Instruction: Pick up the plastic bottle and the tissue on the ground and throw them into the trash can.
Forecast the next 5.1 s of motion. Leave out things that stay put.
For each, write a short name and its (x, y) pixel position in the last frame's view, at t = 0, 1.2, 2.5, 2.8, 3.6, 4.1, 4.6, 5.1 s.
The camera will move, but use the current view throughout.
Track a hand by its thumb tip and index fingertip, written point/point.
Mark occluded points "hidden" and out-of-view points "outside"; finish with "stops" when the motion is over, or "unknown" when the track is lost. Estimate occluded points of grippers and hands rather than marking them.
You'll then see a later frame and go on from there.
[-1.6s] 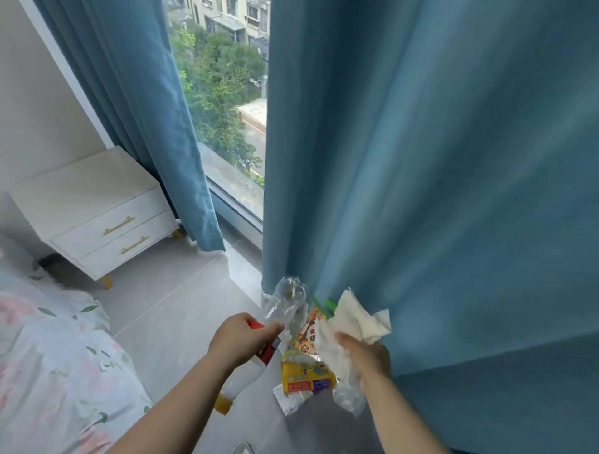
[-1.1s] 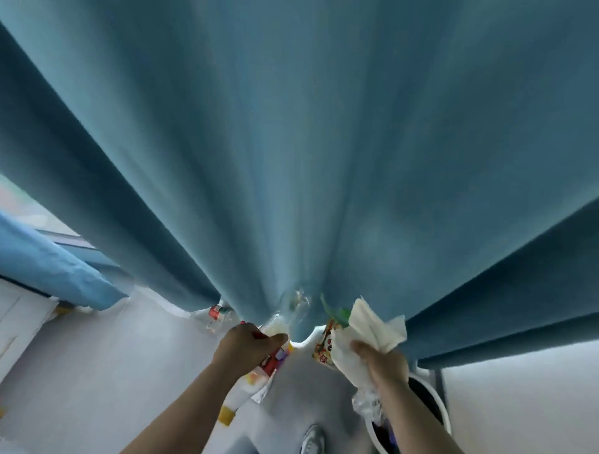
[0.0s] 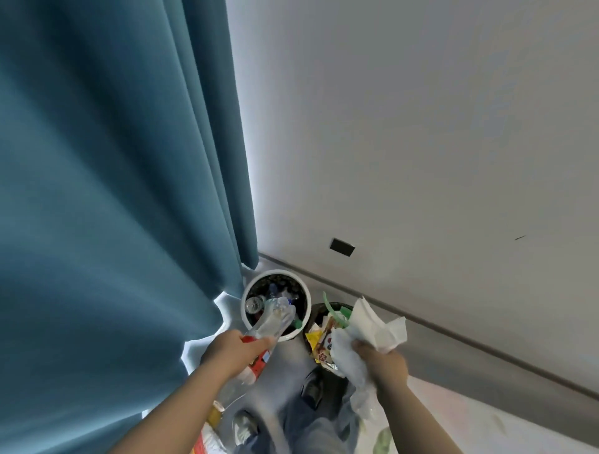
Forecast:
plastic bottle with yellow cap: (256, 351) (288, 309) (299, 320) (299, 321) (301, 316) stops
bunch of white tissue and wrappers: (360, 344) (351, 314) (355, 336) (350, 334) (345, 327) stops
left hand: (273, 332)/(251, 349) (299, 298)/(285, 304) (308, 307)/(296, 310) (308, 307)/(296, 311) (306, 304)/(295, 305) (309, 297)/(300, 295) (289, 274)/(286, 271) (253, 281)/(246, 279)
right hand: (355, 342)/(367, 351) (346, 306)/(355, 313) (351, 333)/(357, 339) (347, 333)/(353, 343) (347, 332)/(361, 334) (347, 310)/(352, 304) (330, 271)/(329, 257) (293, 251)/(280, 240)

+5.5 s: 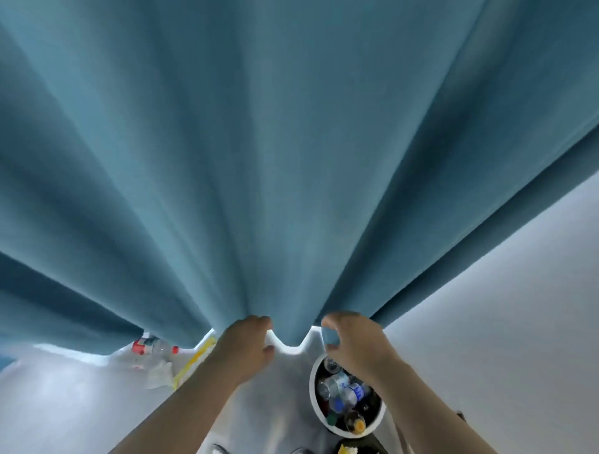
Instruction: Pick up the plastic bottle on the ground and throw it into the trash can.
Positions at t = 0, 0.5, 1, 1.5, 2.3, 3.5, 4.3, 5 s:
clear bottle with white cap: (140, 361) (140, 361) (140, 361) (140, 361) (140, 361) (140, 361) (128, 361) (124, 375)
left hand: (274, 340)/(271, 323) (101, 396)/(99, 374) (43, 422)/(35, 414) (67, 419)/(64, 417) (124, 393)/(121, 390) (146, 373)/(142, 354) (146, 360)/(143, 362) (128, 374)/(116, 383)
right hand: (327, 337)/(321, 317) (151, 356)/(145, 341) (92, 364)/(90, 355) (112, 357)/(112, 351) (145, 364)/(136, 354) (158, 350)/(146, 344) (161, 353)/(155, 341) (151, 354)/(153, 339)

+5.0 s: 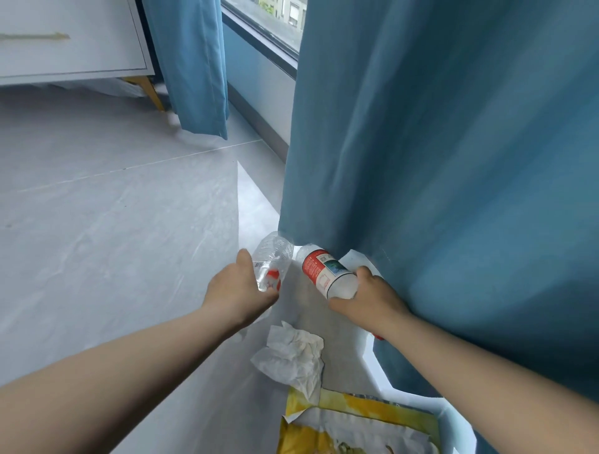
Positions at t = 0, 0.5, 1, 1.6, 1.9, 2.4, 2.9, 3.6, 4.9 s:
clear bottle with white cap: (265, 274) (240, 259) (217, 110) hidden hidden hidden hidden hidden hidden
bottle with red label and cap: (332, 279) (337, 260) (384, 169) hidden hidden hidden hidden hidden hidden
left hand: (273, 280)/(248, 269) (250, 274)/(229, 274) (231, 118)/(197, 130) unknown
right hand: (330, 297)/(354, 278) (336, 280)/(360, 250) (390, 167)/(428, 160) unknown

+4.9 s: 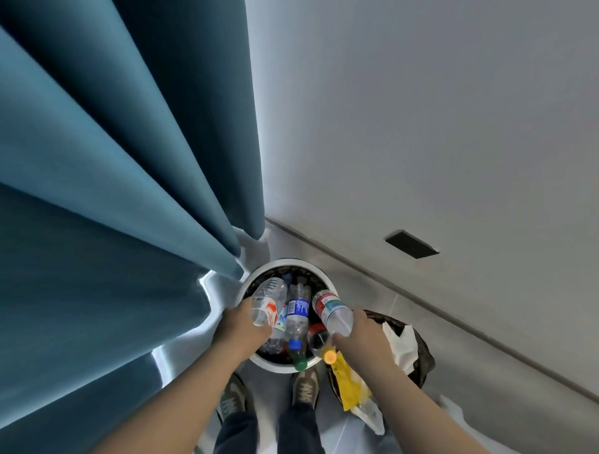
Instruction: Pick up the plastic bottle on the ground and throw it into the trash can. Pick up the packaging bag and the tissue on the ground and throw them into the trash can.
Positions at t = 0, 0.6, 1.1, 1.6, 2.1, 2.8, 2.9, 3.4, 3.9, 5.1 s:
bottle with red label and cap: (334, 313) (324, 309) (314, 300) (296, 296) (295, 298) (289, 304) stops
left hand: (271, 326)/(259, 303) (271, 317)/(261, 296) (272, 331)/(256, 297) (262, 330)/(252, 307) (248, 338)/(240, 315) outside outside unknown
right hand: (334, 331)/(348, 318) (320, 323)/(336, 310) (309, 321)/(330, 298) (288, 332)/(309, 303) (289, 330)/(295, 312) (68, 391)/(73, 288) outside unknown

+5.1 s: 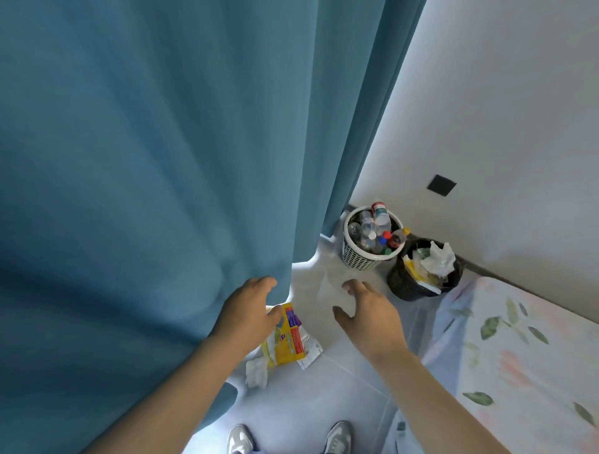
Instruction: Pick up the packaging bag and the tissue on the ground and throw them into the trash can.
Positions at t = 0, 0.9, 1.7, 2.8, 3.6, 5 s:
yellow packaging bag: (284, 335) (284, 335) (282, 334) (284, 333) (282, 329) (261, 349)
crumpled white tissue: (256, 372) (256, 372) (259, 377) (260, 362) (264, 353) (253, 356)
white mailer bag with barcode: (310, 348) (310, 348) (310, 348) (310, 348) (310, 348) (303, 333)
left hand: (280, 301)/(275, 280) (273, 326)/(270, 316) (267, 365)/(262, 357) (262, 353)/(257, 354) (268, 342)/(264, 335) (254, 349)/(249, 344)
right hand: (334, 303)/(341, 280) (295, 329)/(302, 315) (287, 342)/(293, 326) (290, 337)/(298, 326) (291, 331)/(290, 328) (294, 331)/(294, 320)

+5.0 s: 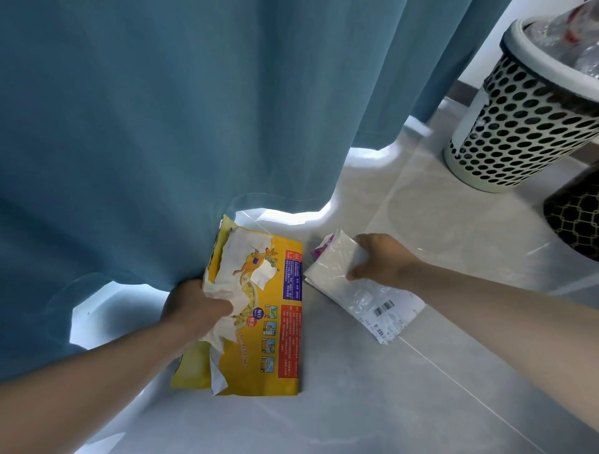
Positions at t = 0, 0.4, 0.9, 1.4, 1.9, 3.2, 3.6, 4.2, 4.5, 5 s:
yellow packaging bag: (255, 314) (250, 316) (257, 319) (282, 290) (548, 24) hidden hidden hidden hidden outside
crumpled white tissue: (225, 309) (220, 314) (230, 314) (262, 282) (487, 15) hidden hidden hidden hidden outside
white mailer bag with barcode: (363, 290) (342, 286) (353, 308) (384, 256) outside hidden hidden hidden hidden outside
left hand: (237, 305)/(226, 291) (232, 304)/(221, 290) (239, 308)/(229, 291) (266, 276)/(266, 272) (483, 15)/outside unknown
right hand: (347, 276)/(349, 251) (326, 283)/(312, 238) (339, 296)/(332, 255) (380, 237)/(386, 234) outside unknown

